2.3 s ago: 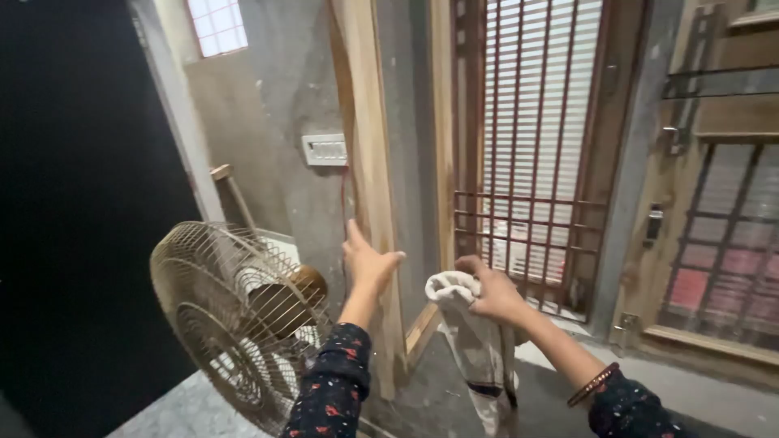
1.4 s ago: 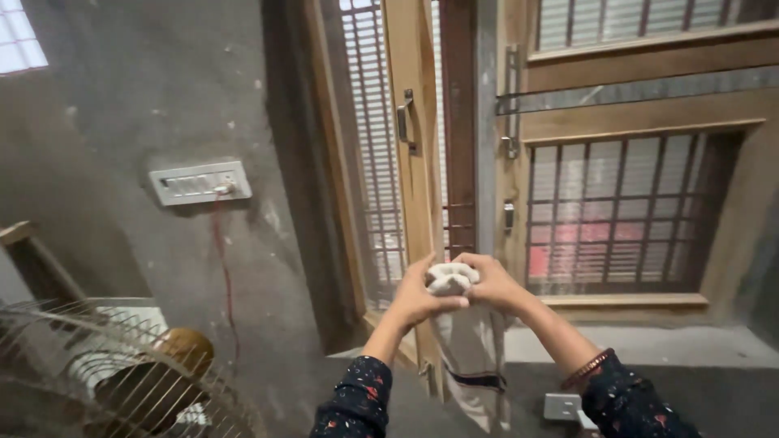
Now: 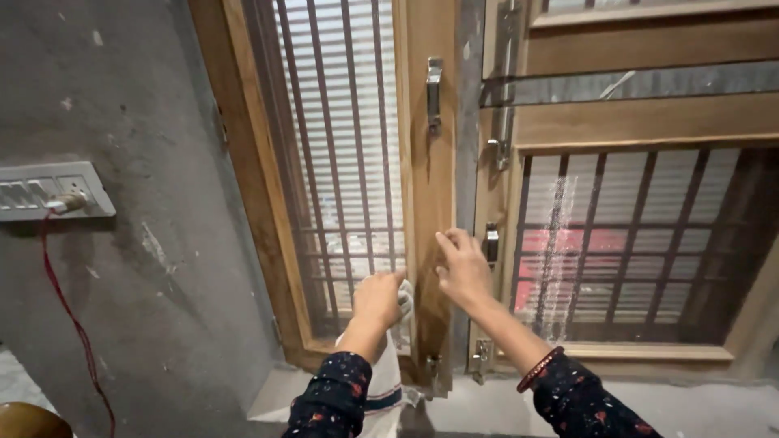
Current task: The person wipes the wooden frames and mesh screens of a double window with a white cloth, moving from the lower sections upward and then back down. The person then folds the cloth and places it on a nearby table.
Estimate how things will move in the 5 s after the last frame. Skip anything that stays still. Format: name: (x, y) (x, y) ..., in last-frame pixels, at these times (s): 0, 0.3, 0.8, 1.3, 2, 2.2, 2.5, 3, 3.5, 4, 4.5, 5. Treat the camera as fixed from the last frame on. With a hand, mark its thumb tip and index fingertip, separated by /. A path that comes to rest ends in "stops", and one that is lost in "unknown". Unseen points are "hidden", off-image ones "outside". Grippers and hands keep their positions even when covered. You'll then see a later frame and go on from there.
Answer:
white cloth with dark stripe: (382, 380) (383, 386) (386, 383) (389, 382) (387, 374) (385, 379) (384, 376) (390, 354) (421, 358) (473, 355) (482, 348) hidden
tall wooden mesh window shutter: (343, 183) (347, 197) (352, 205) (346, 223) stops
short metal tower bolt: (435, 369) (432, 355) (433, 331) (439, 336) (438, 335) (442, 339) (445, 340) (445, 322) (445, 322) (445, 322) (445, 322) hidden
left hand: (400, 300)/(404, 278) (407, 305)/(422, 273) (409, 303)/(430, 277) (407, 303)/(428, 282) (406, 301)/(427, 279) (408, 303)/(427, 282) (403, 315)/(426, 282) (411, 298)/(419, 285) (431, 306)/(429, 260) (457, 372)/(467, 358) (469, 384)/(477, 348) (468, 291)/(478, 268)
right hand: (440, 271)/(440, 236) (445, 270)/(445, 239) (448, 293)/(449, 273) (443, 338)/(452, 339) (436, 332)/(441, 350) (438, 345)/(441, 353) (441, 346)/(447, 356) (440, 325)/(444, 324) (444, 308)/(449, 312) (511, 350)/(508, 356) (521, 350)/(537, 349) (505, 280)/(520, 278)

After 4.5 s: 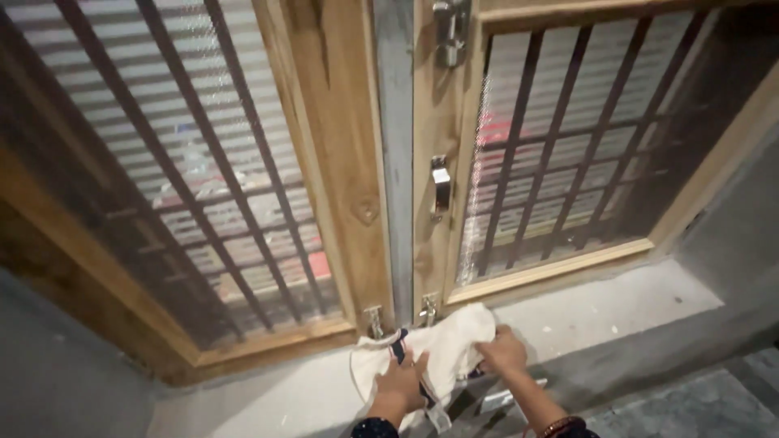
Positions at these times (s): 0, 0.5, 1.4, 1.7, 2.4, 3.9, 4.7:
left hand: (426, 407)/(425, 353) (422, 317)/(430, 275) unknown
right hand: (479, 342)/(494, 332) (463, 276)/(481, 268) unknown

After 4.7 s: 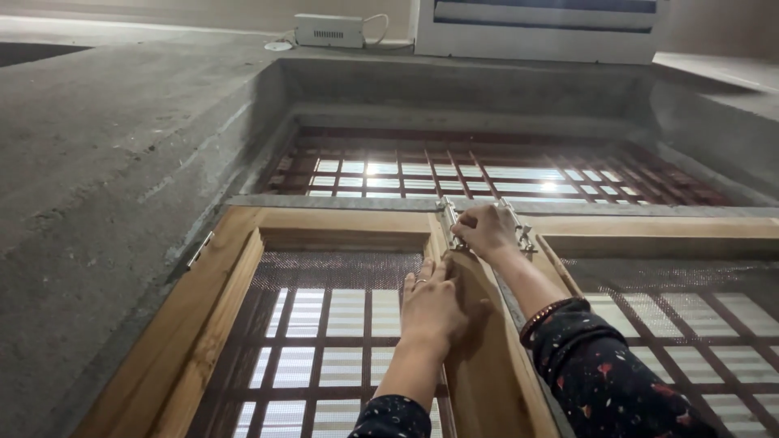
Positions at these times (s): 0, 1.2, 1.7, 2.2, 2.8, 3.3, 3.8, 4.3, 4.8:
left hand: (494, 303)/(448, 272) (490, 308)/(445, 279) (451, 303)/(454, 271) (457, 323)/(450, 267) (473, 359)/(456, 285) outside/(496, 341) outside/(576, 437) unknown
right hand: (453, 227)/(460, 224) (451, 229)/(461, 229) (452, 225)/(468, 235) (451, 230)/(466, 230) (463, 267)/(461, 257) (530, 302)/(519, 298) outside/(597, 353) unknown

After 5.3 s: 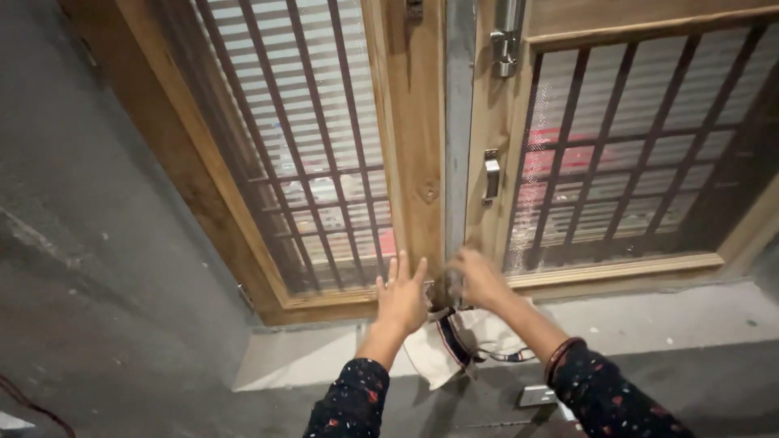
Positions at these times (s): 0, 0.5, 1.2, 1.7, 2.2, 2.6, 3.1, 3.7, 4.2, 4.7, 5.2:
white cloth with dark stripe: (463, 341) (459, 325) (413, 272) (401, 76) (424, 204) (396, 148) (376, 147) (411, 246) (395, 73) outside outside
left hand: (424, 300)/(422, 256) (425, 324)/(416, 282) (406, 276)/(380, 207) (392, 96)/(371, 48) (360, 210)/(332, 166) (369, 212)/(341, 166) (360, 217)/(332, 170) (371, 141)/(370, 68) (354, 76)/(358, 2) outside outside
right hand: (456, 289)/(447, 270) (465, 335)/(454, 317) (398, 236)/(396, 216) (408, 98)/(389, 12) (421, 218)/(399, 183) (402, 159)/(379, 124) (385, 159)/(370, 119) (412, 249)/(380, 222) (422, 103)/(393, 33) outside outside

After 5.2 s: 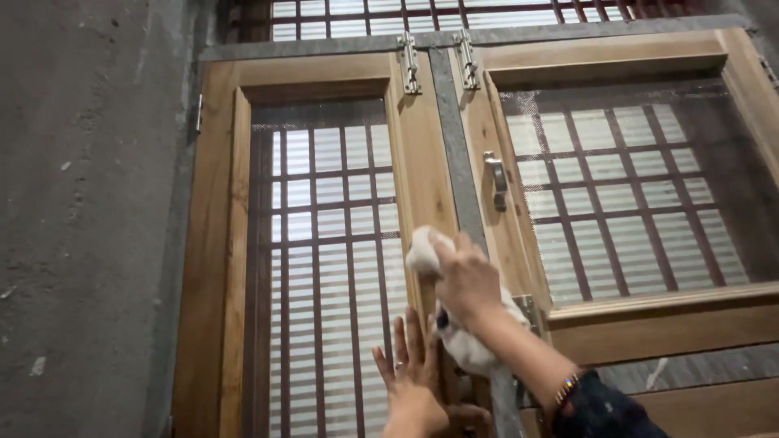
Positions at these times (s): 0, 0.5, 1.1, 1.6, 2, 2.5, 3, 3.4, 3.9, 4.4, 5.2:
white cloth with dark stripe: (453, 304) (441, 266) (445, 237) (446, 299) (418, 270) (419, 282) (413, 291) (399, 219) (398, 159) (401, 129) (406, 231)
left hand: (489, 424)/(424, 317) (468, 415)/(418, 321) (485, 416)/(417, 311) (468, 396)/(403, 317) (473, 419)/(410, 316) (439, 396)/(412, 311) (386, 380)/(385, 292) (367, 326)/(376, 252) (371, 225)/(356, 176) (368, 214)/(358, 171) (368, 259)/(343, 213)
right hand: (443, 274)/(432, 239) (425, 240)/(419, 199) (431, 205)/(435, 174) (429, 280)/(414, 230) (399, 237)/(385, 208) (401, 246)/(390, 210) (381, 255)/(389, 225) (374, 184)/(378, 159) (383, 127)/(384, 114) (386, 107)/(395, 97) (381, 195)/(387, 174)

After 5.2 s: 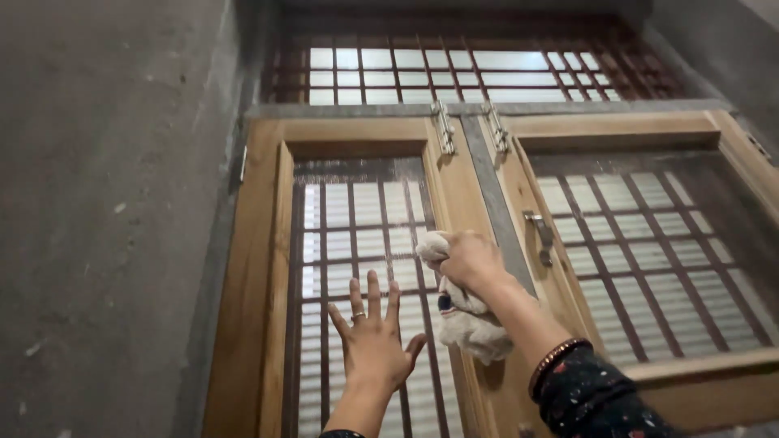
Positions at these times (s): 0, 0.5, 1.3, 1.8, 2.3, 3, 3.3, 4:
white cloth with dark stripe: (460, 304) (484, 423) (482, 415) outside outside outside outside outside
left hand: (425, 336)/(394, 284) (443, 434)/(420, 350) outside/(430, 381) outside/(413, 420) outside outside outside outside
right hand: (433, 265)/(436, 244) (458, 366)/(457, 327) (464, 354)/(459, 326) outside outside outside outside outside

